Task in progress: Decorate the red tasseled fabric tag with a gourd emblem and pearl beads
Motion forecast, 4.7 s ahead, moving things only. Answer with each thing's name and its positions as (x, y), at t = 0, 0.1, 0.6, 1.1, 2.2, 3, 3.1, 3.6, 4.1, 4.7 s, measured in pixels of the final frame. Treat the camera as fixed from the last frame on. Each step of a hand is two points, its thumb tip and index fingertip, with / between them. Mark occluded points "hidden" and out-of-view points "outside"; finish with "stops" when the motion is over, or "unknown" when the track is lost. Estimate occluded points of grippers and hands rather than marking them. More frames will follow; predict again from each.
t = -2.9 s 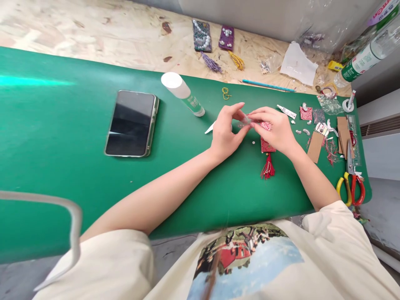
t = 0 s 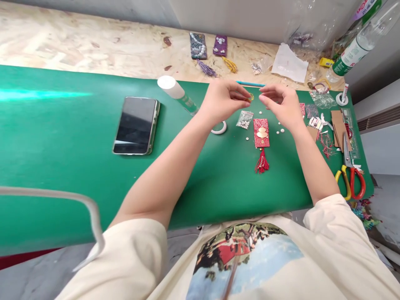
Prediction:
yellow looped cord: (251, 97) (256, 104) (264, 116) (262, 118) (261, 120) (263, 114) (262, 112) (237, 88) (221, 96) (216, 93)
left hand: (250, 105)/(248, 99) (258, 110)/(255, 105) (256, 103)/(259, 103) (254, 104)/(255, 105) (253, 103)/(254, 105) (255, 106)/(257, 105) (259, 112)/(262, 109) (241, 96)/(237, 90) (226, 98)/(220, 95) (250, 135)/(252, 135)
right hand: (255, 97)/(257, 93) (254, 101)/(256, 98) (266, 117)/(268, 116) (268, 118)/(268, 119) (266, 121)/(267, 123) (266, 114)/(266, 116) (266, 109)/(266, 112) (267, 112)/(266, 102) (276, 125)/(272, 118) (272, 137)/(270, 136)

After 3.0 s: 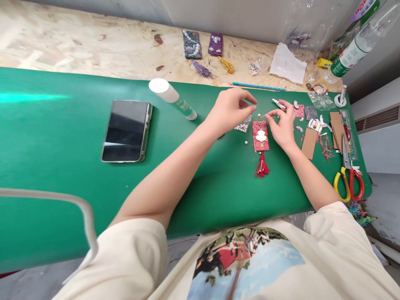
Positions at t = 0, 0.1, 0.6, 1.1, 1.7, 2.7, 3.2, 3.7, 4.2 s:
yellow looped cord: (262, 117) (262, 115) (237, 91) (219, 98) (213, 96) stops
left hand: (254, 108)/(257, 107) (258, 114)/(261, 111) (240, 98)/(236, 92) (224, 99)/(218, 97) (250, 139)/(252, 138) (257, 154)/(252, 155) (255, 153)/(250, 155) (253, 153)/(248, 152) (248, 149)/(248, 151)
right hand: (265, 116)/(266, 118) (266, 111)/(265, 114) (267, 115)/(266, 104) (277, 127)/(272, 121) (273, 140)/(270, 139) (273, 144)/(269, 143) stops

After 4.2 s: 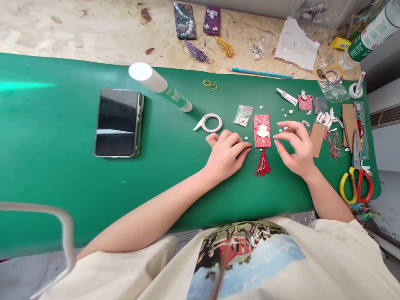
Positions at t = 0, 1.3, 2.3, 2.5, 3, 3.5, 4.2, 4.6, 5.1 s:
left hand: (249, 145)/(249, 147) (256, 147)/(252, 138) (255, 145)/(248, 127) (254, 145)/(248, 128) (245, 142)/(244, 133) (244, 144)/(249, 139) (244, 145)/(249, 142) stops
right hand: (278, 142)/(273, 141) (262, 148)/(258, 148) (262, 143)/(256, 143) (263, 143)/(257, 143) (265, 140)/(262, 144) (260, 144)/(258, 147) (308, 123)/(307, 118) (305, 124)/(305, 121) (308, 121)/(303, 119)

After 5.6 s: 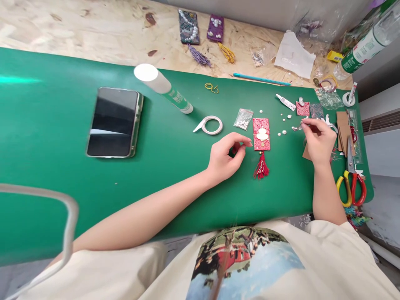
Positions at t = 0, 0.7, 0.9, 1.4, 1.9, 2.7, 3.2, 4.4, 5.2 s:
silver crescent ornament: (302, 122) (262, 132) (262, 134) (262, 135) (262, 135) (268, 132) (267, 131) (263, 136) (263, 137)
left hand: (242, 146)/(250, 145) (247, 131)/(253, 129) (251, 135)/(255, 131) (251, 136)/(256, 132) (250, 137)/(258, 133) (252, 137)/(256, 127) (251, 137)/(256, 125) (251, 136)/(257, 128) (249, 138)/(257, 129)
right hand: (303, 125)/(300, 123) (266, 136)/(266, 131) (265, 138)/(265, 131) (264, 138)/(264, 133) (264, 139)/(263, 133) (270, 132)/(270, 134) (268, 132)/(269, 134) (264, 138)/(265, 136) (266, 137)/(267, 136)

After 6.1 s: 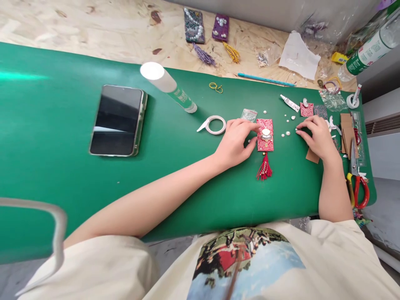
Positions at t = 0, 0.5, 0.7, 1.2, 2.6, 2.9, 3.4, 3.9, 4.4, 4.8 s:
small silver curved ornament: (297, 130) (296, 121) (284, 123) (271, 128) (265, 131) (265, 132) (265, 132) (265, 132) hidden hidden
left hand: (253, 137)/(261, 130) (254, 136)/(260, 130) (254, 136)/(260, 130) (253, 136)/(260, 130) (254, 136)/(260, 131) (254, 136)/(259, 131) (246, 131)/(253, 120) (243, 128)/(249, 115) (248, 132)/(255, 121) (250, 133)/(257, 125)
right hand: (296, 131)/(296, 130) (299, 125)/(294, 123) (286, 127)/(284, 127) (276, 130)/(271, 129) (274, 133)/(266, 131) (274, 133)/(269, 129) (284, 127)/(278, 125) (286, 129)/(280, 126) (265, 138)/(266, 136) (263, 138)/(262, 136)

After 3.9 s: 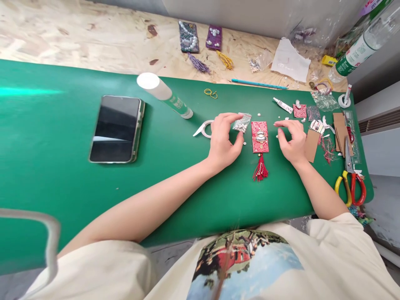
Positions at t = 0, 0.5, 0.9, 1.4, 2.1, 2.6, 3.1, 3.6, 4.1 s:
gold gourd emblem: (261, 137) (261, 137) (261, 137) (261, 137) (261, 136) (261, 136) (284, 122) (268, 127) (257, 136)
silver crescent ornament: (261, 140) hidden hidden hidden hidden hidden (284, 130) (277, 135) (267, 141)
left hand: (238, 131)/(243, 118) (244, 135)/(250, 124) (245, 135)/(252, 127) (245, 136)/(252, 129) (245, 136)/(252, 130) (246, 136)/(252, 130) (245, 136)/(252, 130) (260, 145)/(256, 125) (258, 141)/(255, 129)
right hand: (280, 130)/(274, 127) (261, 140)/(261, 138) (258, 140)/(257, 138) (259, 139)/(258, 139) (258, 139)/(257, 124) (258, 138)/(257, 124) (290, 116)/(279, 116) (271, 129)/(269, 123) (266, 132)/(260, 124)

